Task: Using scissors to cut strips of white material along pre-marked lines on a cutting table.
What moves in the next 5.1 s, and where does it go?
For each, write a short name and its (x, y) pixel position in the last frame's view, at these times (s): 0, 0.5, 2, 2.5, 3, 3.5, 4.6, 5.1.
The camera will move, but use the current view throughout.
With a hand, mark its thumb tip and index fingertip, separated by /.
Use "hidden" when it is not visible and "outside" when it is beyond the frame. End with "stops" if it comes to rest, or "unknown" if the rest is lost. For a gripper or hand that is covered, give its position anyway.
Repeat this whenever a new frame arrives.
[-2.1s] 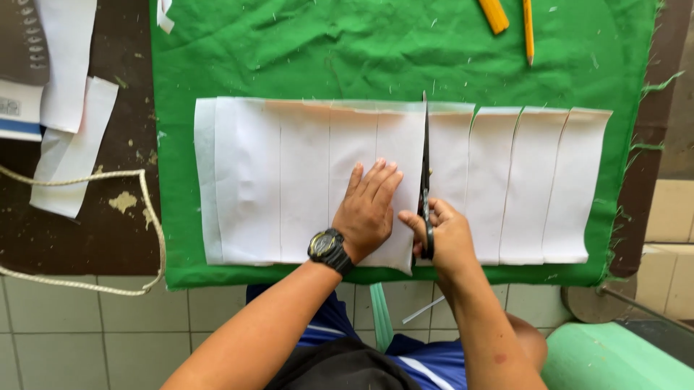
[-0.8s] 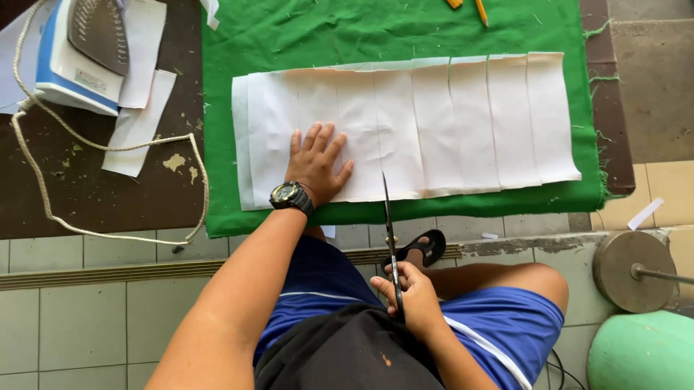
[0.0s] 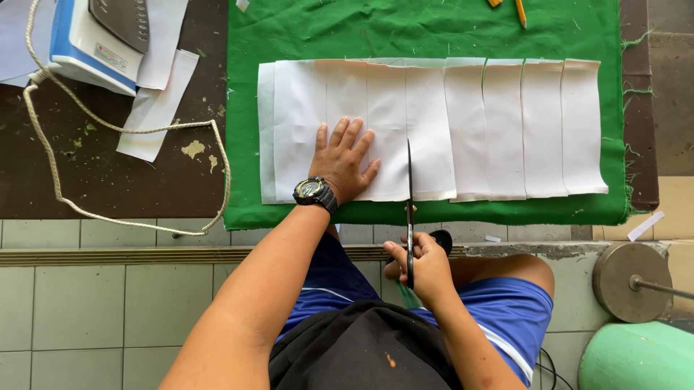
black scissors: (410, 211) (410, 192) (409, 142) (408, 131) (425, 139) (425, 273) (371, 244) (371, 219)
left hand: (378, 163)/(371, 134) (378, 163)/(372, 134) (379, 163)/(372, 133) (378, 162)/(372, 132) (376, 162)/(370, 134) (351, 145)/(344, 119) stops
right hand: (385, 245)/(398, 243) (386, 219)/(399, 221) (386, 163)/(398, 172) (385, 150)/(397, 158) (399, 173)/(413, 176) (412, 315)/(418, 305) (348, 280)/(361, 276) (347, 254)/(361, 251)

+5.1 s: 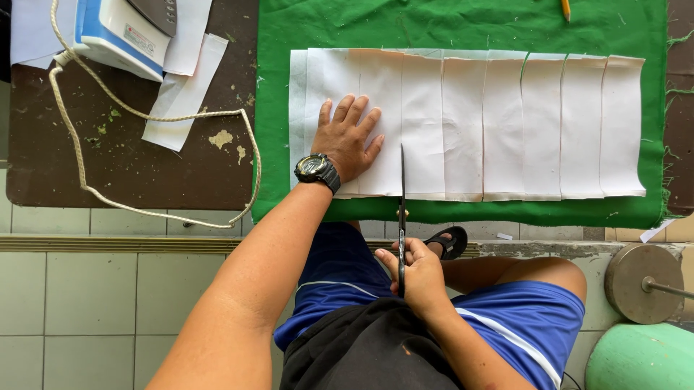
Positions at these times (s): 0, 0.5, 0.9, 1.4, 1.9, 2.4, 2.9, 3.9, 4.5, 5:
black scissors: (402, 217) (404, 196) (403, 167) (402, 148) (404, 135) (402, 127) (406, 117) (397, 268) (399, 278) (361, 243)
left hand: (381, 138)/(377, 114) (379, 138)/(377, 113) (380, 136)/(378, 114) (380, 136)/(378, 113) (380, 136)/(378, 112) (380, 135)/(378, 112) (379, 134)/(377, 111) (360, 129)/(365, 108) stops
right hand: (378, 251)/(390, 249) (379, 226)/(392, 226) (376, 196)/(389, 201) (379, 174)/(390, 181) (380, 160)/(392, 168) (377, 154)/(390, 162) (382, 139)/(392, 149) (380, 310)/(389, 296) (382, 320)/(392, 309) (338, 278)/(351, 272)

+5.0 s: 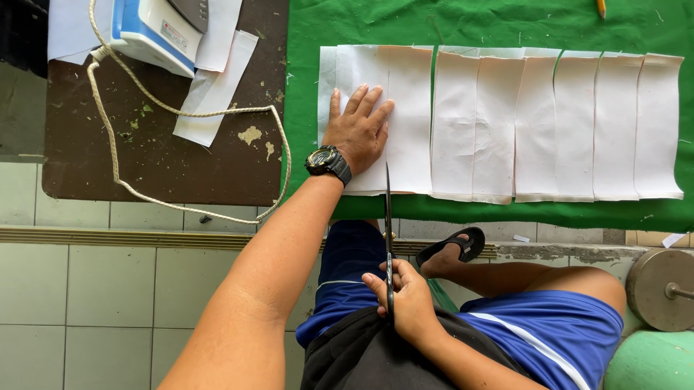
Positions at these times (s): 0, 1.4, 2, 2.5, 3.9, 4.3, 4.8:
black scissors: (388, 241) (385, 197) (384, 174) (385, 154) (387, 117) (388, 112) (389, 110)
left hand: (385, 125)/(391, 103) (374, 122)/(383, 100) (372, 121)/(382, 98) (372, 120)/(381, 97) (361, 114)/(376, 97) stops
right hand: (366, 276)/(378, 270) (358, 227)/(372, 228) (357, 204)/(371, 209) (359, 183)/(372, 191) (363, 145)/(375, 153) (367, 136)/(379, 147) (366, 134)/(376, 146)

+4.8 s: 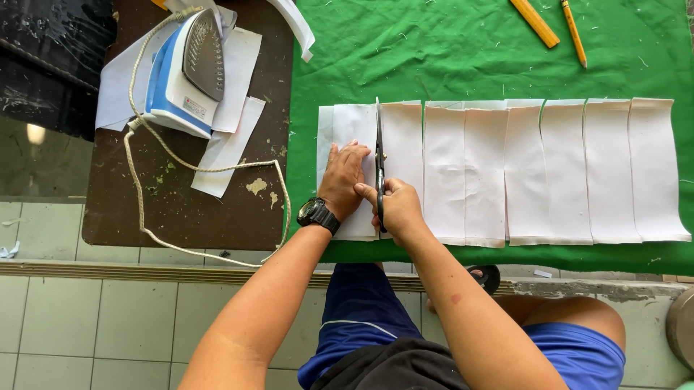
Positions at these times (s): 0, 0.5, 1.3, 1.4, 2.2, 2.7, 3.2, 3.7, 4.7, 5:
black scissors: (380, 163) (466, 255) (495, 293) (495, 292) (499, 292) (496, 289) (447, 299) (458, 309) (470, 335) (469, 334)
layered white fabric end piece: (347, 168) (347, 168) (347, 180) (343, 183) (310, 49) stops
white fabric strip: (402, 165) (402, 165) (402, 165) (402, 165) (402, 165) (353, 191) (348, 195) (374, 213) (392, 287) (393, 289)
left hand: (360, 165)/(369, 151) (361, 142)/(361, 95) (350, 152)/(340, 116) (349, 147)/(344, 125) (402, 131)/(403, 83) (304, 190)/(301, 190) (380, 216)/(371, 179) (383, 193)/(382, 198) (417, 265)/(406, 274) (419, 266)/(407, 276)
right hand: (358, 185)/(369, 194) (449, 299)/(454, 289) (471, 327)/(480, 313) (471, 328)/(479, 314) (473, 326)/(481, 314) (472, 334)/(481, 317) (434, 346)/(443, 323) (448, 361)/(455, 332) outside/(465, 363) outside/(464, 362)

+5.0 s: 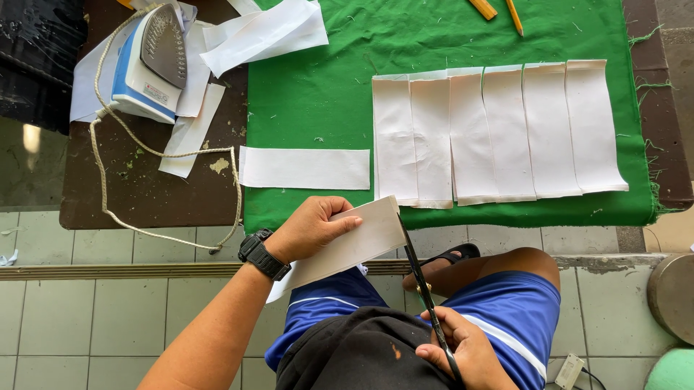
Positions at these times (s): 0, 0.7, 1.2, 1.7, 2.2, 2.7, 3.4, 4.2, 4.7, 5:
black scissors: (423, 290) (425, 291) (427, 292) (447, 285) (483, 249) (472, 249) (477, 350) (467, 345) (461, 339) (460, 340)
white fabric strip: (338, 244) (346, 257) (349, 261) (363, 262) (370, 229) (414, 301) (384, 285) (398, 288) (399, 302) (404, 304)
left hand: (360, 220)/(350, 230) (369, 232)/(360, 241) (375, 237)/(365, 248) (375, 227)/(373, 232) (332, 217)/(331, 211) (394, 273)/(379, 224) (413, 265)/(389, 271) (417, 265)/(399, 270) (426, 281)/(404, 283) (428, 283)/(403, 285)
right hand: (416, 348)/(420, 317) (418, 352)/(422, 319) (417, 350)/(425, 319) (425, 332)/(435, 309) (435, 292)/(457, 271) (443, 305)/(449, 285) outside/(475, 375) outside/(465, 372) outside/(460, 372) outside/(461, 376)

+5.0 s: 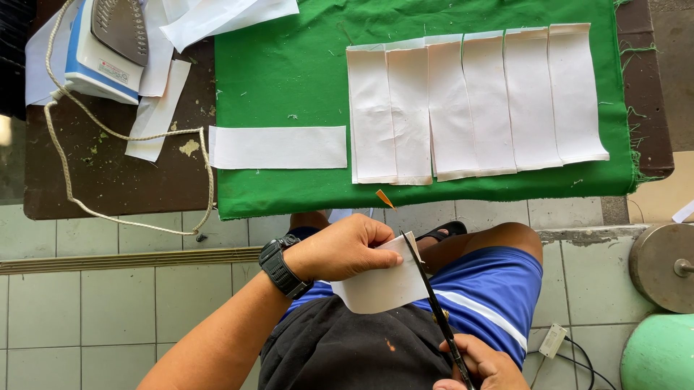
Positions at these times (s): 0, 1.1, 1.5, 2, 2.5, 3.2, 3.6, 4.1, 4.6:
black scissors: (439, 314) (457, 276) (396, 256) (372, 214) (368, 192) (361, 174) (378, 170) (377, 221) (347, 219)
white fabric strip: (380, 281) (248, 56) stops
white fabric strip: (279, 147) (279, 147) (278, 147) (272, 163) (264, 163) (264, 162) (273, 166) (250, 174) (249, 184)
left hand: (400, 258)/(375, 261) (310, 146)/(295, 109) (318, 150)/(301, 120) (315, 168)/(303, 137) (314, 172)/(305, 141) (314, 170)/(299, 138) (319, 166)/(290, 135) (239, 180)/(242, 181) (244, 195)/(251, 198)
right hand: (434, 385)/(441, 348) (441, 334)/(449, 311) (386, 304)/(397, 291) (362, 254)/(374, 245) (363, 233)/(374, 223) (358, 214)/(370, 206) (369, 212)/(379, 205) (370, 267)/(377, 251) (339, 263)/(351, 251)

